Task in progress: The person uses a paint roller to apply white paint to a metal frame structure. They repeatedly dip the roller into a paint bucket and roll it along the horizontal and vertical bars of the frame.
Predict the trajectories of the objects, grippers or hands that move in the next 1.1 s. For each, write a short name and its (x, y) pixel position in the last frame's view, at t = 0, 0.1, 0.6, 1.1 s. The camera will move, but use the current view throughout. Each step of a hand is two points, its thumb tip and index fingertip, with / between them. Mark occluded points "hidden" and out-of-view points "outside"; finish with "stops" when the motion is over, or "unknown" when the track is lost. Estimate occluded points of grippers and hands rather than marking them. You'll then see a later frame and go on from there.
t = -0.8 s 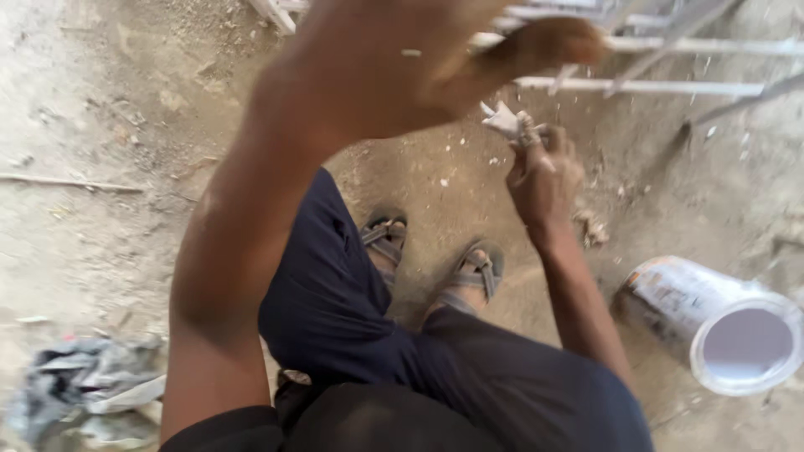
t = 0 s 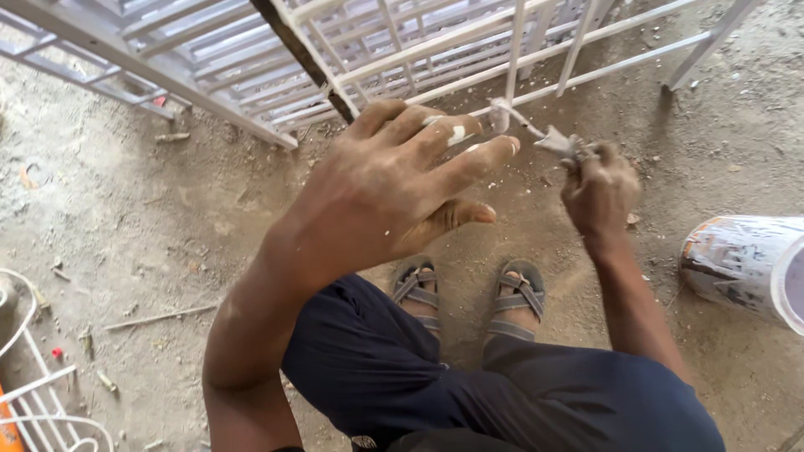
small white paint roller: (543, 136) (531, 140) (462, 163) (422, 132)
left hand: (486, 215)/(504, 136) (473, 207)/(485, 126) (298, 81)/(284, 39) (377, 99)/(368, 59)
right hand: (568, 158)/(579, 155) (552, 163)/(562, 157) (497, 168)/(495, 156) (463, 123)/(455, 130)

